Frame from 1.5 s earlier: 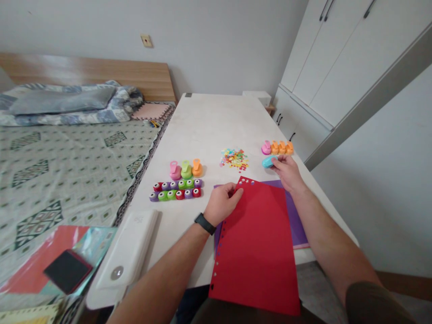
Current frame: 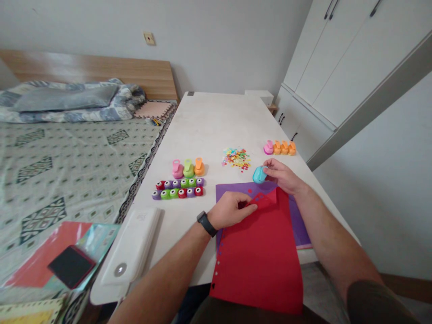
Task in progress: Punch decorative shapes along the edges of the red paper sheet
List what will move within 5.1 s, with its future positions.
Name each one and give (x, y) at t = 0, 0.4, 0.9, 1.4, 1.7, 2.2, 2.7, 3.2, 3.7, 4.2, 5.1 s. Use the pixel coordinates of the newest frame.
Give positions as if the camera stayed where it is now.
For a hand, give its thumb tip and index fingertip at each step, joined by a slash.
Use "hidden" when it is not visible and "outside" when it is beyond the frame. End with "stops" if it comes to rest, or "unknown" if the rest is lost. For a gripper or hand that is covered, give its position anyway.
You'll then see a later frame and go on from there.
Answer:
red paper sheet: (257, 245) (257, 246) (256, 246) (258, 247) (257, 248) (257, 249) (259, 247) (258, 247) (257, 248) (259, 248) (255, 261)
blue craft punch: (259, 176) (254, 173) (268, 164) (273, 160) (272, 160) (271, 158) (270, 159) (269, 160) (270, 159) stops
left hand: (257, 206)/(245, 213) (257, 208)/(250, 215) (257, 206)/(248, 214) (257, 205)/(248, 213) (257, 205)/(249, 213) (256, 203)/(245, 211) (250, 195)/(246, 201) (248, 193)/(245, 200) (247, 194)/(244, 201) (248, 194)/(245, 200) (249, 193)/(250, 190)
right hand: (264, 170)/(265, 168) (257, 168)/(260, 168) (268, 156)/(272, 158) (272, 151)/(275, 154) (270, 157)/(276, 156) (271, 155)/(276, 156) (250, 145)/(256, 139) (261, 146)/(266, 141) (272, 158)/(276, 152) (233, 150)/(238, 142) (168, 170)/(170, 165)

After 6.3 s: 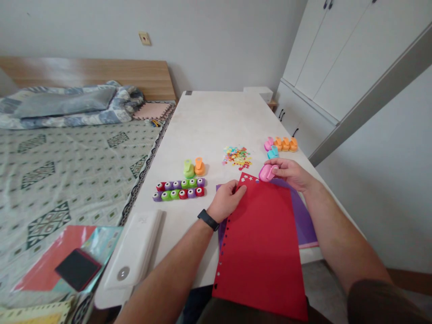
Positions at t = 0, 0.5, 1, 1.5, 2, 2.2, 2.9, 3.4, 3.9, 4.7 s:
pink craft punch: (267, 173) (267, 171) (264, 179) (264, 179) (264, 179) (263, 179) (265, 170) (265, 162) (259, 156) (264, 171)
left hand: (247, 187)/(244, 194) (246, 185)/(246, 190) (247, 185)/(246, 189) (246, 185)/(247, 188) (247, 186)/(247, 189) (247, 186)/(247, 189) (247, 185)/(245, 191) (247, 186)/(246, 192) (251, 194)/(248, 202) (258, 209)/(251, 213)
right hand: (272, 171)/(266, 165) (271, 171)/(267, 164) (267, 177)/(261, 171) (266, 177)/(261, 171) (265, 177)/(262, 172) (264, 177)/(261, 171) (269, 166)/(266, 163) (270, 160)/(269, 156) (256, 163)/(261, 151) (264, 161)/(264, 169)

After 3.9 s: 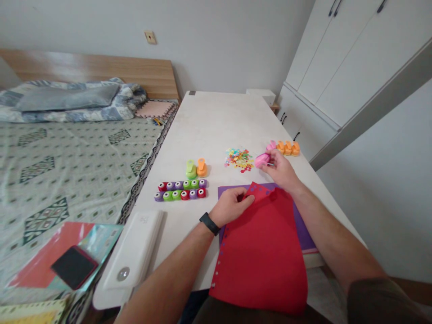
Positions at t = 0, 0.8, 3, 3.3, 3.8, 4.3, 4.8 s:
pink craft punch: (262, 160) (267, 176) (284, 159) stops
green craft punch: (191, 169) (191, 169) (191, 169) (191, 169) (191, 169) (189, 171) (217, 153)
left hand: (253, 197)/(250, 205) (260, 213)/(253, 217) (248, 190)/(243, 198) (248, 191)/(242, 198) (248, 190)/(243, 197) (245, 195)/(253, 189) (246, 189)/(242, 196)
right hand: (259, 167)/(264, 155) (267, 165)/(266, 173) (282, 155)/(284, 157) (284, 147)/(289, 144) (198, 162)/(204, 154) (184, 171)/(191, 164) (215, 161)/(221, 143)

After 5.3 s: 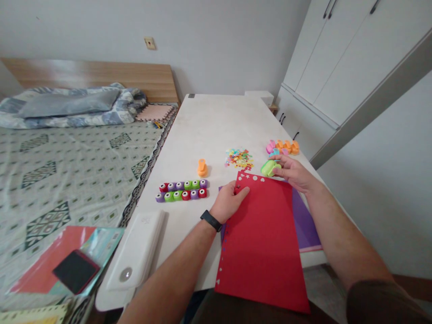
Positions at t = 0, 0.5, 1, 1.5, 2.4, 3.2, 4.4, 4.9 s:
green craft punch: (270, 168) (272, 169) (271, 176) (271, 178) (270, 179) (269, 180) (277, 164) (277, 164)
left hand: (250, 188)/(245, 192) (250, 188)/(248, 190) (250, 186)/(246, 190) (249, 187)/(247, 189) (250, 187)/(247, 189) (251, 187)/(248, 189) (250, 187)/(247, 190) (260, 202)/(255, 209)
right hand: (273, 172)/(270, 160) (275, 168)/(271, 161) (272, 175)/(267, 168) (272, 178)/(266, 172) (269, 178)/(267, 173) (268, 177)/(267, 173) (279, 161)/(278, 158) (278, 162)/(276, 159)

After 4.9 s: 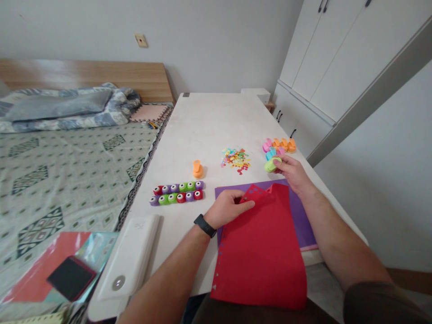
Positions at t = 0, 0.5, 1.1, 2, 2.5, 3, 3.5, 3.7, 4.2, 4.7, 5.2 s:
red paper sheet: (259, 244) (258, 247) (257, 247) (258, 246) (257, 246) (257, 246) (258, 245) (258, 248) (257, 250) (256, 241) (258, 234)
green craft punch: (272, 165) (265, 175) (264, 167) (282, 160) (288, 158) (288, 154) stops
orange craft punch: (198, 168) (198, 168) (198, 168) (198, 168) (198, 168) (198, 168) (198, 168) (198, 168) (195, 166) (254, 157) (273, 169)
left hand: (256, 203)/(251, 210) (259, 213)/(253, 215) (258, 212)/(252, 216) (258, 208)/(246, 214) (256, 206)/(245, 213) (255, 204)/(248, 211) (249, 195)/(246, 202) (248, 196)/(246, 201) (248, 196)/(249, 196) (245, 190)/(242, 194) (246, 188)/(244, 191)
right hand: (274, 161)/(272, 159) (267, 169)/(265, 172) (271, 160)/(266, 160) unknown

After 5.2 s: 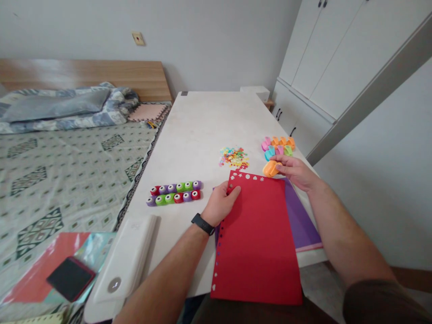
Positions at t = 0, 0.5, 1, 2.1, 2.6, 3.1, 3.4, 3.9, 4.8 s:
orange craft punch: (271, 168) (271, 172) (270, 179) (269, 179) (269, 180) (270, 178) (273, 170) (270, 161) (248, 159)
left hand: (244, 188)/(243, 190) (244, 187)/(245, 187) (243, 187)/(244, 188) (245, 188)/(244, 189) (244, 188)/(242, 192) (244, 188)/(243, 191) (244, 188)/(244, 190) (243, 190)/(240, 193) (248, 195)/(244, 203)
right hand: (276, 167)/(271, 160) (276, 169)/(270, 163) (273, 175)/(266, 169) (270, 176)/(266, 171) (269, 177)/(267, 171) (270, 174)/(275, 170) (275, 165)/(279, 163) (276, 156)/(279, 156) (248, 154)/(256, 151)

